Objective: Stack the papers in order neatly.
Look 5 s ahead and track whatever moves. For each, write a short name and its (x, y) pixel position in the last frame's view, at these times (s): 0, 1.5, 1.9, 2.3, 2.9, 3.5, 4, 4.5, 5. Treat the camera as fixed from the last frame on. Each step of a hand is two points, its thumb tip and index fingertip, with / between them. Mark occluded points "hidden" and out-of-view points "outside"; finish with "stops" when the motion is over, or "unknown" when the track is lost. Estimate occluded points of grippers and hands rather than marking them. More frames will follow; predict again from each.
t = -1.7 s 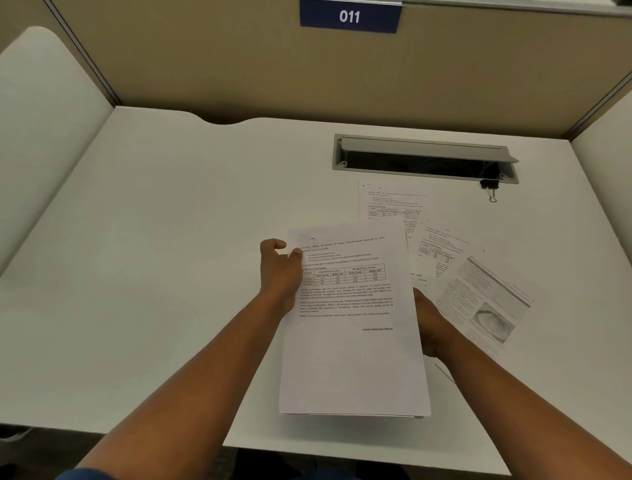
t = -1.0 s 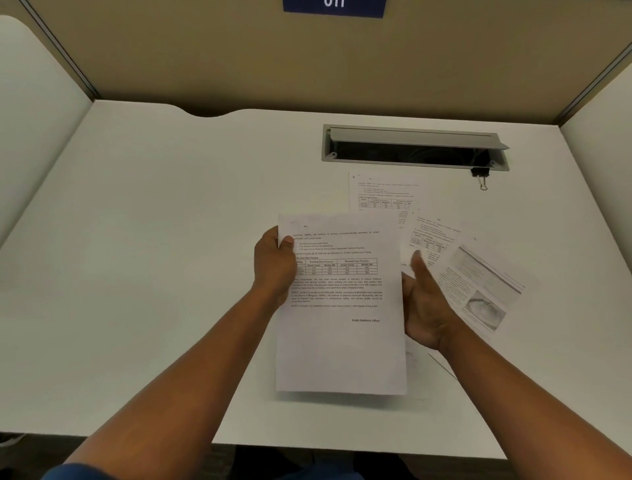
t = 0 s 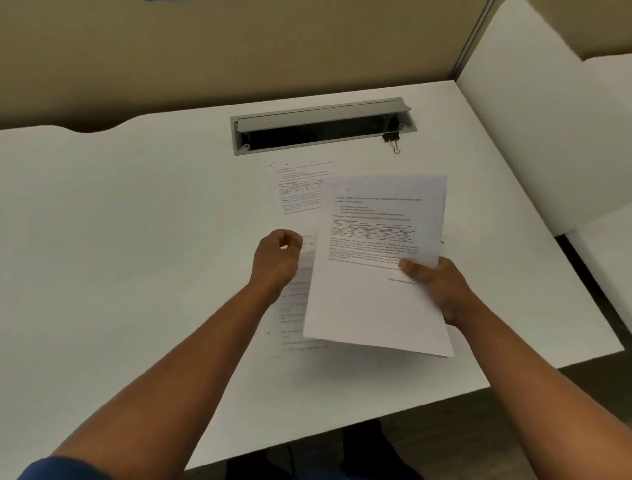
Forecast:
stack of printed papers: (380, 262) (369, 284) (358, 287) (355, 285) (350, 285) (403, 270) (427, 280) (420, 274) (406, 273)
printed question sheet: (301, 312) (356, 286) (358, 285) (356, 283) (350, 284) (405, 269) (429, 279) (422, 273) (407, 272)
sheet with eye picture: (422, 254) (422, 254) (422, 254) (422, 254) (422, 254) (388, 254) (360, 254) (344, 250) (335, 248)
printed sheet with table: (355, 205) (355, 205) (355, 205) (355, 205) (355, 205) (355, 205) (362, 228) (347, 214) (341, 211)
left hand: (298, 236)/(298, 236) (327, 246)/(306, 232) (321, 248)/(298, 225) (318, 246)/(293, 220) (314, 249)/(308, 244) (338, 222)/(341, 227) (377, 253)/(342, 225) (348, 239)/(339, 239) (337, 230)/(334, 227)
right hand: (400, 264)/(398, 256) (388, 283)/(382, 284) (386, 284)/(384, 286) (383, 285)/(374, 286) (387, 267)/(371, 276) (430, 272)/(425, 266) (455, 284)/(451, 277) (446, 278)/(443, 272) (431, 274)/(428, 268)

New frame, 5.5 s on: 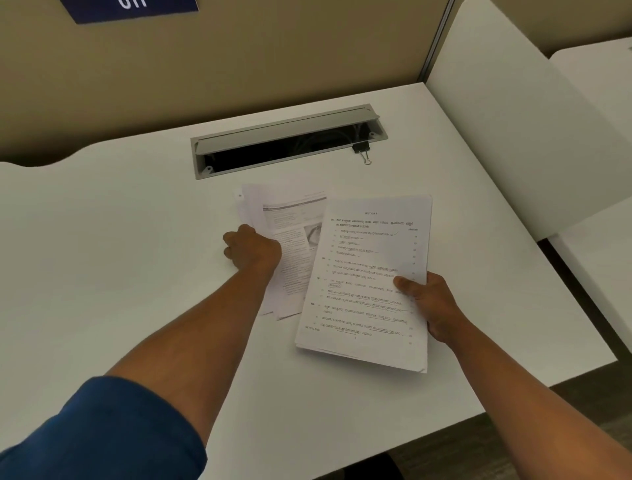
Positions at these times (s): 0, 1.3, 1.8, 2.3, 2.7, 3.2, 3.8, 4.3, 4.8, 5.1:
stack of printed papers: (368, 281) (315, 282) (231, 294) (235, 313) (236, 316) (237, 327) (238, 339) stops
printed question sheet: (368, 281) (312, 240) hidden hidden hidden hidden hidden hidden hidden hidden
sheet with eye picture: (294, 252) (190, 267) (198, 304) (209, 318) (209, 321) (208, 334) (216, 349) (204, 352) (205, 346) (213, 353)
left hand: (270, 244)/(251, 235) (166, 244)/(169, 233) (169, 258)/(142, 249) (166, 274)/(164, 268) (163, 272)/(154, 269) (157, 281)/(155, 269) (191, 283)/(175, 285) (168, 282)/(168, 287) (157, 292)/(154, 290) (161, 291)/(164, 281)
right hand: (395, 280)/(392, 273) (290, 263)/(287, 257) (264, 274)/(260, 266) (260, 289)/(259, 276) (265, 297)/(262, 285) (265, 308)/(261, 294) (265, 318)/(265, 300) (273, 313)/(269, 297) (274, 319)/(271, 302) (274, 319)/(271, 302)

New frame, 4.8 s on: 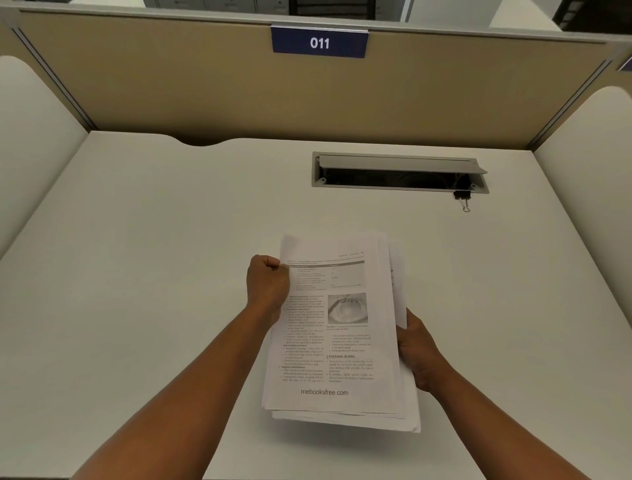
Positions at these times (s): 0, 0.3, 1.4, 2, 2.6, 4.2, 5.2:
stack of printed papers: (339, 330) (342, 330) (344, 345) (347, 318) (348, 307) (333, 298) (324, 290)
sheet with eye picture: (329, 322) (334, 328) (341, 345) (345, 318) (346, 307) (333, 298) (324, 290)
left hand: (280, 268)/(278, 265) (286, 268)/(290, 261) (296, 282)/(287, 276) (295, 259)/(305, 254) (274, 217)/(296, 213) (278, 221)/(290, 223) (273, 216)/(280, 220)
right hand: (374, 320)/(372, 305) (376, 321)/(373, 305) (375, 337)/(369, 324) (415, 283)/(378, 288) (369, 283)/(363, 274) (353, 268)/(346, 266) (344, 266)/(338, 258)

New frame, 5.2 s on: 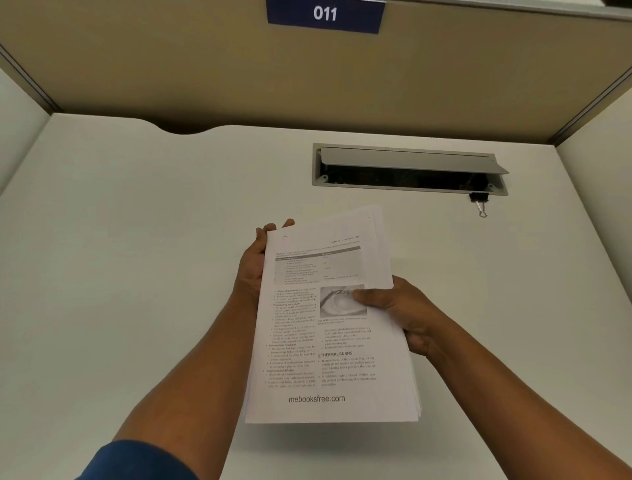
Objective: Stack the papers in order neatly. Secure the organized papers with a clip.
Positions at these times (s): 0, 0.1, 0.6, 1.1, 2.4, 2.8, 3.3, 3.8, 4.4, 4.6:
stack of printed papers: (329, 317) (328, 313) (346, 293) (350, 229) (330, 290) (330, 292) stops
sheet with eye picture: (329, 317) (328, 313) (344, 293) (348, 231) (330, 290) (330, 292) stops
left hand: (269, 227)/(278, 233) (269, 221)/(278, 227) (292, 242)/(307, 248) (283, 244)/(298, 228) (300, 273)/(281, 249) (296, 276)/(292, 255) (348, 255)/(353, 228) (446, 232)/(445, 206) (476, 210)/(472, 188) (475, 209)/(473, 192)
right hand: (354, 296)/(346, 284) (355, 294)/(347, 282) (368, 280)/(364, 266) (378, 263)/(382, 241) (350, 281)/(374, 259) (352, 280)/(389, 255) (394, 263)/(417, 248) (481, 227)/(497, 217) (482, 211)/(489, 203) (484, 212)/(486, 205)

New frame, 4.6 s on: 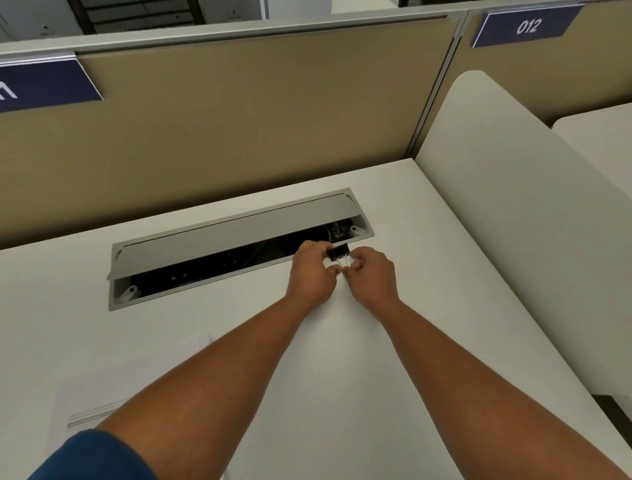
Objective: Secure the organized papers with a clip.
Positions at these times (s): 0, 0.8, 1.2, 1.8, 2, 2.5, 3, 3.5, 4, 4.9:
black binder clip: (339, 254) (280, 303) (148, 408) outside outside outside outside outside outside outside
left hand: (338, 268)/(331, 247) (272, 302)/(272, 290) (128, 448)/(136, 441) outside outside outside outside unknown
right hand: (350, 269)/(352, 257) (279, 319)/(279, 329) (152, 431)/(161, 445) outside outside outside outside outside unknown

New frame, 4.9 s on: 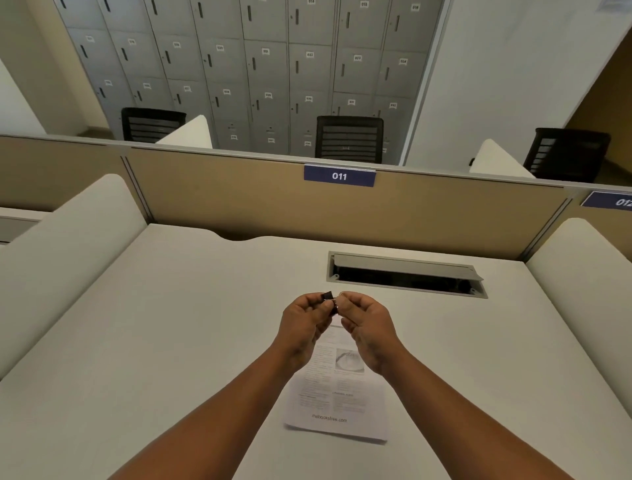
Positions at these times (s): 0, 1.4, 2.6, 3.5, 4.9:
stack of printed papers: (339, 376) (338, 370) (336, 367) (336, 347) (340, 346)
sheet with eye picture: (339, 376) (338, 370) (336, 367) (336, 347) (340, 346)
black binder clip: (330, 302) (325, 323) (334, 295) (329, 273) (327, 275)
left hand: (330, 305)/(332, 298) (312, 333)/(302, 329) (316, 311)/(317, 314) (319, 299)/(324, 302) (321, 297)/(327, 297)
right hand: (339, 300)/(337, 296) (328, 321)/(328, 321) (340, 291)/(341, 290) (332, 267)/(330, 261) (329, 269)/(326, 262)

